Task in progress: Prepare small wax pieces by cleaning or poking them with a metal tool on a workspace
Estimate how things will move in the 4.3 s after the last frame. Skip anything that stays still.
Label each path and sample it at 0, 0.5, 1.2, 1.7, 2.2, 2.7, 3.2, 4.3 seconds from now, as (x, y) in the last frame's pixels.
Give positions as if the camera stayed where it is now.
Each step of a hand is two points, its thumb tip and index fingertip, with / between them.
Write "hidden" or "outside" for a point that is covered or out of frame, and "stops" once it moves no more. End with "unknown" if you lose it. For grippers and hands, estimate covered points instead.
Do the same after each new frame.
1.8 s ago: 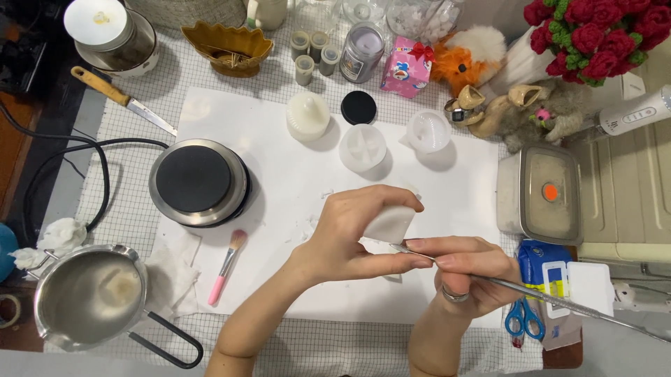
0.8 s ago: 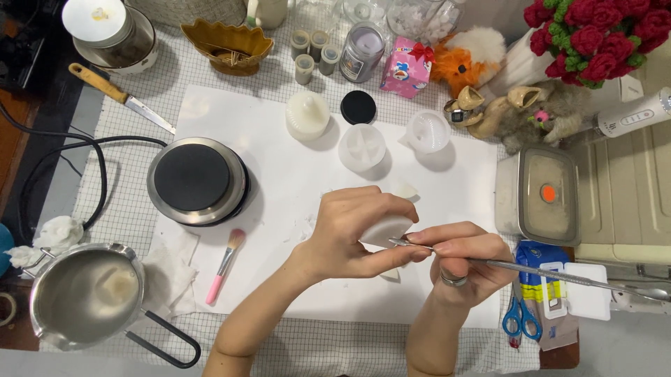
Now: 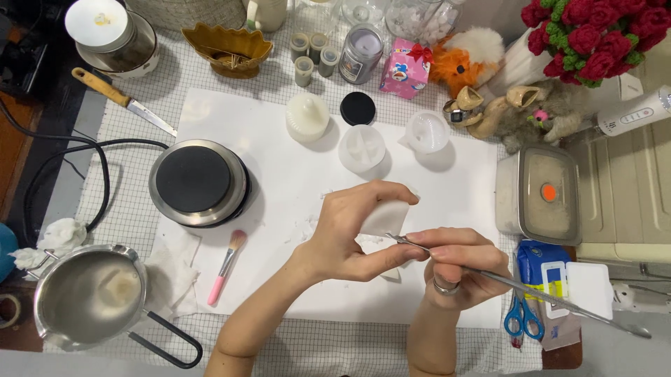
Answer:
white wax wedge: (385, 219) (388, 221) (382, 200) (363, 197) (365, 202) (386, 207) (399, 225) (390, 219)
long metal carving tool: (517, 285) (520, 262) (535, 258) (532, 262) (514, 272) (528, 258) (505, 265) (498, 266)
left hand: (423, 247)/(414, 198) (424, 234)/(419, 209) (409, 225)/(415, 194) (404, 219)/(404, 188) (407, 208)/(397, 189) (400, 213)/(396, 187) (413, 247)/(424, 213) (423, 237)/(413, 213)
right hand: (451, 276)/(442, 257) (452, 260)/(439, 243) (491, 262)/(473, 245) (495, 258)/(476, 242) (463, 251)/(452, 237) (483, 260)/(468, 243) (436, 262)/(437, 250) (428, 259)/(429, 242)

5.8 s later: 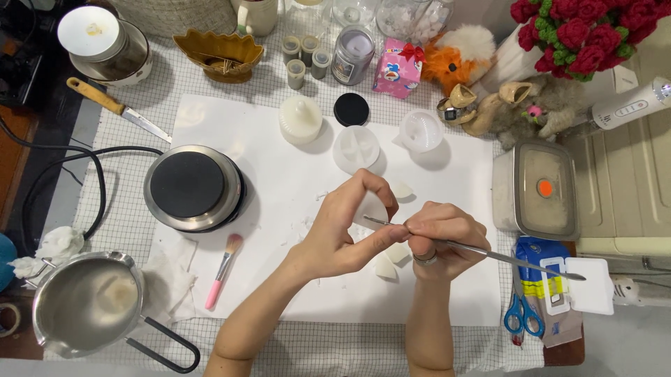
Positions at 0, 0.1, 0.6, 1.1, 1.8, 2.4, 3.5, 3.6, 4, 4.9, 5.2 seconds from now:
white wax wedge: (370, 212) (371, 211) (370, 207) (366, 202) (365, 202) (361, 202) (361, 209) (366, 203) (363, 210) (367, 220) (363, 197)
long metal carving tool: (474, 248) (473, 251) (470, 246) (460, 243) (468, 240) (474, 241) (478, 234) (484, 235) (483, 231) (490, 228) (483, 223)
left hand: (406, 226)/(388, 204) (404, 226)/(387, 206) (403, 224)/(384, 201) (398, 216)/(376, 194) (405, 221)/(379, 195) (404, 221)/(380, 198) (403, 217)/(379, 206) (405, 220)/(381, 200) (404, 221)/(379, 209) (399, 242)/(383, 200) (397, 218)/(384, 188)
right hand: (411, 245)/(413, 230) (408, 247)/(411, 230) (411, 242)/(409, 230) (410, 240)/(409, 222) (412, 241)/(408, 223) (420, 239)/(410, 223) (419, 235)/(408, 222) (423, 236)/(410, 225) (419, 235)/(410, 225) (424, 234)/(412, 225) (424, 223)/(414, 216)

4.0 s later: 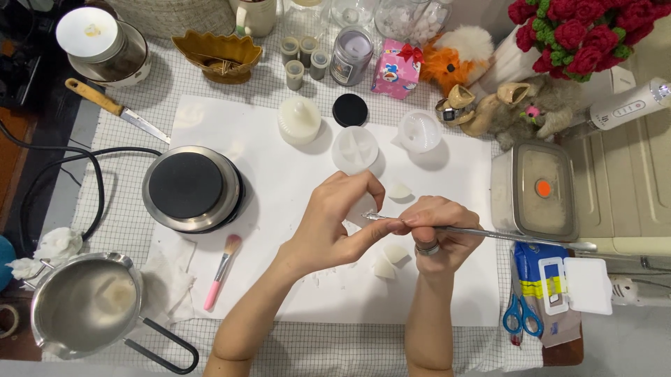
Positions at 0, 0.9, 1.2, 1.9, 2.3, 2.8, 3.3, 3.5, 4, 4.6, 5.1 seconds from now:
white wax wedge: (362, 212) (365, 221) (361, 198) (359, 215) (357, 225) (355, 233) (337, 204) (350, 221) (351, 234) (349, 227) (354, 206)
long metal carving tool: (481, 232) (489, 229) (481, 225) (485, 234) (486, 239) (485, 238) (492, 238) (495, 244) (520, 251) (515, 240) (465, 243)
left hand: (403, 222)/(378, 210) (398, 243)/(382, 202) (396, 219)/(383, 190) (400, 225)/(380, 222) (395, 231)/(372, 238) (390, 234)/(363, 251) (382, 217)/(383, 191) (398, 242)/(399, 216) (390, 239)/(380, 257) (373, 245)/(368, 220) (356, 206)/(356, 197)
right hand: (418, 236)/(409, 227) (423, 235)/(411, 226) (423, 225)/(413, 217) (414, 235)/(406, 228) (408, 241)/(401, 235) (409, 245)/(401, 236) (446, 235)/(431, 227) (430, 239)/(418, 234) (460, 247)/(438, 248) (498, 224)/(472, 222) (456, 225)/(448, 200)

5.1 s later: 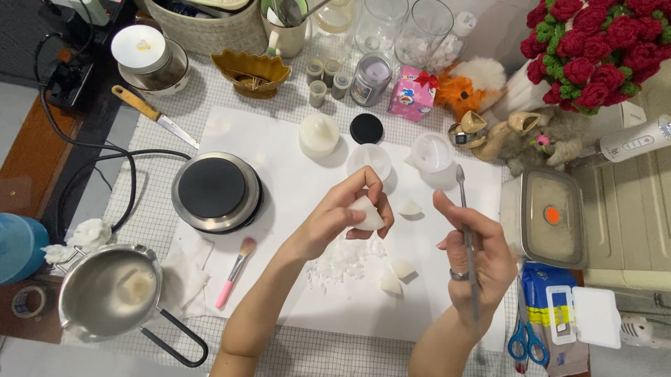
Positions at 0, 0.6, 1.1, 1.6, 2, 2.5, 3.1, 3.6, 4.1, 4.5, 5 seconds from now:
white wax wedge: (367, 214) (361, 206) (376, 223) (376, 222) (365, 223) (364, 218) (374, 214) (372, 209) (370, 205) (380, 200) (366, 210)
long metal carving tool: (470, 257) (449, 231) (448, 250) (446, 250) (435, 255) (430, 253) (444, 244) (437, 244) (432, 247) (449, 244) (430, 247)
left hand: (369, 213)/(369, 206) (366, 181)/(367, 201) (408, 248)/(407, 212) (416, 245)/(396, 211) (407, 232)/(384, 206) (404, 235)/(378, 204) (410, 236)/(384, 201) (402, 224)/(381, 194) (396, 223)/(381, 188) (369, 205)/(409, 172) (351, 176)/(389, 209)
right hand: (461, 238)/(455, 216) (430, 222)/(433, 217) (424, 236)/(422, 234) (421, 229)/(420, 229) (410, 234)/(407, 232) (408, 231)/(402, 233) (413, 221)/(414, 224) (407, 222)/(408, 221) (403, 225)/(401, 226) (423, 220)/(418, 225) (397, 223)/(398, 226)

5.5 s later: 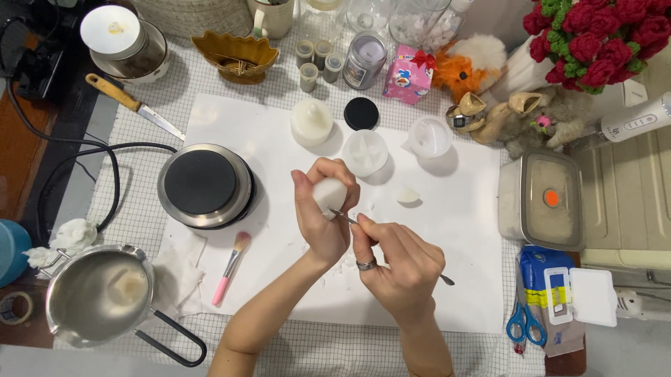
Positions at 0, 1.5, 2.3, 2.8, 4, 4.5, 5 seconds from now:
white wax wedge: (329, 196) (336, 211) (343, 207) (345, 207) (337, 211) (335, 210) (331, 215)
long metal carving tool: (392, 246) (413, 245) (419, 247) (422, 248) (413, 248) (409, 248) (405, 249)
left hand: (298, 173)/(348, 188) (315, 184)/(345, 201) (319, 189)/(344, 197) (320, 188)/(346, 194) (308, 204)/(329, 200) (306, 208)/(324, 200) (310, 225)/(320, 210)
right hand: (361, 221)/(363, 223) (373, 221)/(383, 232) (378, 219)/(388, 232) (382, 218)/(390, 233) (373, 220)/(383, 237) (370, 220)/(381, 238) (367, 223)/(377, 241)

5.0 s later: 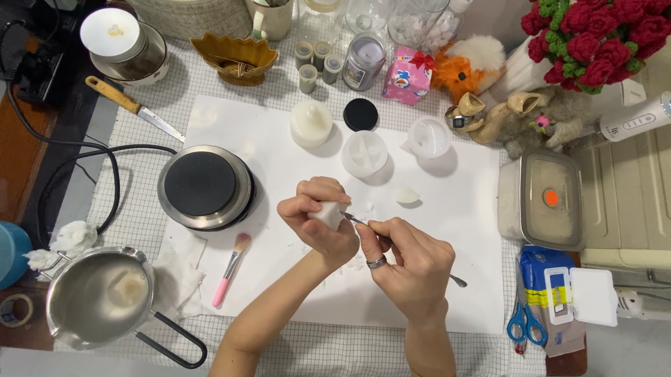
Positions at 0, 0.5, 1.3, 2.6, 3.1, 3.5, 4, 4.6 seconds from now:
white wax wedge: (328, 215) (325, 216) (324, 221) (353, 209) (333, 210) (331, 206) (367, 196) (322, 231)
long metal carving tool: (403, 248) (399, 251) (397, 256) (429, 243) (397, 248) (393, 248) (417, 253) (462, 268)
left hand: (307, 225)/(317, 210) (310, 233)/(319, 211) (314, 240)/(317, 220) (335, 175)/(363, 197) (299, 195)/(334, 198) (297, 197)/(326, 194) (391, 188)/(386, 181) (331, 231)/(334, 218)
right hand: (364, 222)/(375, 241) (360, 225)/(370, 242) (357, 230)/(367, 245) (386, 219)/(393, 228) (359, 226)/(371, 238) (353, 229)/(359, 238) (385, 229)/(384, 236) (392, 245)/(408, 250)

